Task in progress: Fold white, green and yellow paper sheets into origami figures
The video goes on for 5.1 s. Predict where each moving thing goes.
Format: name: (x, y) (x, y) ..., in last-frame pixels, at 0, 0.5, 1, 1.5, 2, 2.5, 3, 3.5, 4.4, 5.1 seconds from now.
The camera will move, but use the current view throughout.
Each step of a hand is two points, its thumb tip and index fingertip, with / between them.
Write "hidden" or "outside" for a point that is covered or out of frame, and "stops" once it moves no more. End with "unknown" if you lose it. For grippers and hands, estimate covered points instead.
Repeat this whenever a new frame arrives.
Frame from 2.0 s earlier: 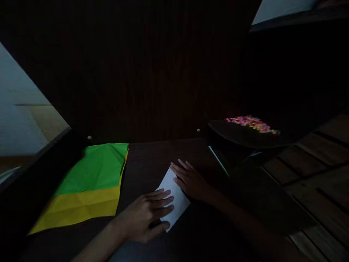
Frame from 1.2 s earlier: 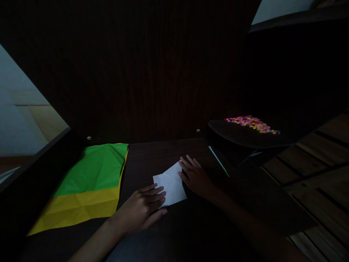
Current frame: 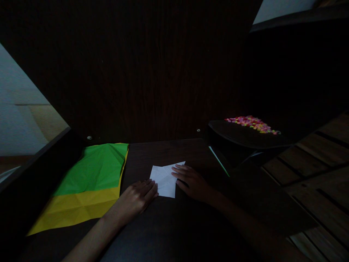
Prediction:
white origami paper: (164, 180) (165, 185) (164, 190) (165, 191) (164, 191) (162, 199) (159, 200) (158, 200) (164, 201) (166, 198)
left hand: (157, 196)/(159, 188) (157, 192)/(159, 189) (158, 193)/(156, 195) (158, 193)/(158, 197) (157, 192)/(162, 189) (164, 200)/(167, 195) (159, 195)/(162, 197) (157, 187)/(157, 192) (165, 192)/(163, 191) (155, 179)/(159, 187)
right hand: (178, 182)/(170, 176) (176, 183)/(170, 181) (175, 187)/(171, 185) (175, 186)/(171, 179) (175, 188)/(170, 185) (169, 195)/(167, 195) (171, 191)/(170, 191) (179, 177)/(176, 177) (170, 192)/(168, 186) (171, 187)/(172, 179)

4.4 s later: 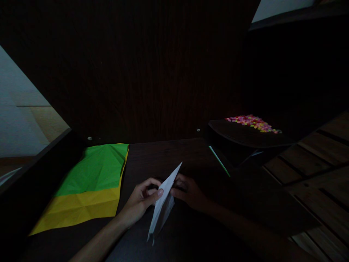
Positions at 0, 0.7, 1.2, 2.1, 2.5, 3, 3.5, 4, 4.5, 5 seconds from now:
white origami paper: (164, 201) (166, 199) (165, 190) (164, 186) (165, 185) (165, 186) (164, 186) (163, 191) stops
left hand: (165, 192)/(163, 191) (155, 179)/(159, 187) (159, 185)/(157, 175) (147, 197)/(157, 173) (151, 196)/(157, 173) (152, 193)/(157, 171) (155, 188)/(157, 173) (155, 181)/(157, 175) (154, 180)/(156, 185) (153, 182)/(159, 183)
right hand: (170, 192)/(168, 186) (171, 187)/(172, 179) (174, 181)/(175, 169) (184, 188)/(171, 175) (181, 186)/(172, 174) (177, 184)/(172, 174) (177, 185)/(172, 176) (181, 188)/(170, 178) (180, 193)/(172, 182) (174, 194)/(173, 188)

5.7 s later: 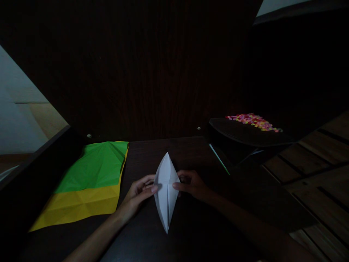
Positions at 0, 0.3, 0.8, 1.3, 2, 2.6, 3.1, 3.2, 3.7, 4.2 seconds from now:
white origami paper: (167, 189) (167, 189) (167, 191) (166, 192) (165, 194) (168, 203) (166, 208) (164, 209) (165, 197) (168, 184)
left hand: (158, 187)/(163, 179) (162, 192)/(164, 180) (166, 195)/(164, 181) (165, 191)/(165, 182) (165, 190)/(159, 169) (165, 191)/(169, 176) (166, 194)/(171, 176) (164, 193)/(170, 176) (166, 191)/(166, 176) (166, 194)/(167, 179)
right hand: (173, 186)/(173, 184) (173, 186)/(172, 183) (173, 188)/(171, 184) (171, 189)/(170, 185) (170, 189)/(170, 171) (170, 184)/(175, 195) (170, 184)/(180, 201) (171, 182)/(180, 201) (177, 170)/(178, 187) (183, 163)/(185, 178)

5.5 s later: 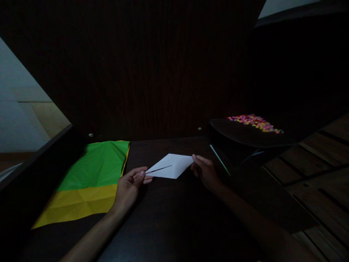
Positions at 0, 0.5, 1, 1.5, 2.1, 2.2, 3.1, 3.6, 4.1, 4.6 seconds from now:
white origami paper: (171, 166) (170, 169) (172, 172) (173, 171) (173, 171) (173, 171) (167, 198) (164, 192) (167, 194) (167, 195)
left hand: (149, 171)/(148, 169) (144, 166)/(150, 167) (158, 180)/(161, 177) (157, 179)/(161, 176) (157, 179)/(161, 176) (158, 180)/(162, 176) (170, 198)/(171, 197) (164, 184)/(169, 192) (167, 190)/(168, 201) (167, 192)/(167, 204)
right hand: (192, 155)/(192, 167) (191, 157)/(190, 168) (192, 155)/(192, 167) (197, 152)/(193, 165) (188, 163)/(186, 168) (187, 162)/(184, 166) (171, 187)/(172, 185) (169, 199)/(166, 185) (170, 192)/(170, 184) (170, 194)/(170, 186)

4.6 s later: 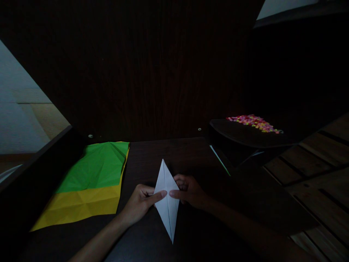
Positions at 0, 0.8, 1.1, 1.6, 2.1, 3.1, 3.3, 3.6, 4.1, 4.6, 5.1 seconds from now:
white origami paper: (167, 196) (168, 197) (168, 198) (166, 194) (166, 190) (166, 183) (166, 183) (165, 183) (165, 186) (170, 189) (171, 190)
left hand: (167, 193)/(167, 206) (165, 189)/(168, 202) (168, 193)/(171, 195) (164, 188)/(166, 194) (163, 187)/(163, 176) (161, 186)/(159, 176) (162, 187)/(159, 175) (162, 186)/(159, 174) (164, 189)/(162, 177) (160, 183)/(162, 176) (161, 184)/(163, 176)
right hand: (170, 196)/(170, 187) (170, 192)/(169, 188) (170, 192)/(168, 187) (171, 190)/(170, 182) (172, 184)/(173, 173) (174, 185)/(176, 175) (173, 185)/(176, 174) (173, 185)/(175, 174) (172, 187)/(169, 182) (171, 189)/(166, 185) (171, 189)/(168, 185)

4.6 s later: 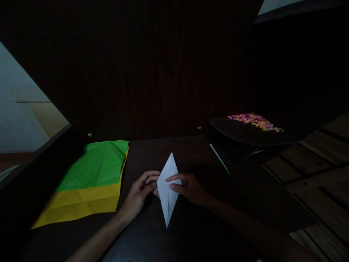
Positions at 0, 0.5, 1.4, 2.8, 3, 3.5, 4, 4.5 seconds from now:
white origami paper: (169, 187) (170, 188) (170, 191) (170, 194) (170, 195) (170, 197) (171, 198) (170, 201)
left hand: (159, 181)/(161, 174) (160, 182)/(162, 174) (167, 191)/(164, 179) (170, 200)/(166, 174) (168, 192)/(166, 174) (166, 188)/(163, 176) (167, 188)/(163, 175) (165, 185)/(163, 195)
right hand: (170, 187)/(166, 183) (170, 187)/(167, 183) (169, 189)/(166, 188) (170, 190)/(174, 182) (170, 192)/(174, 184) (169, 195)/(173, 186) (170, 196)/(173, 186) (169, 201)/(173, 188)

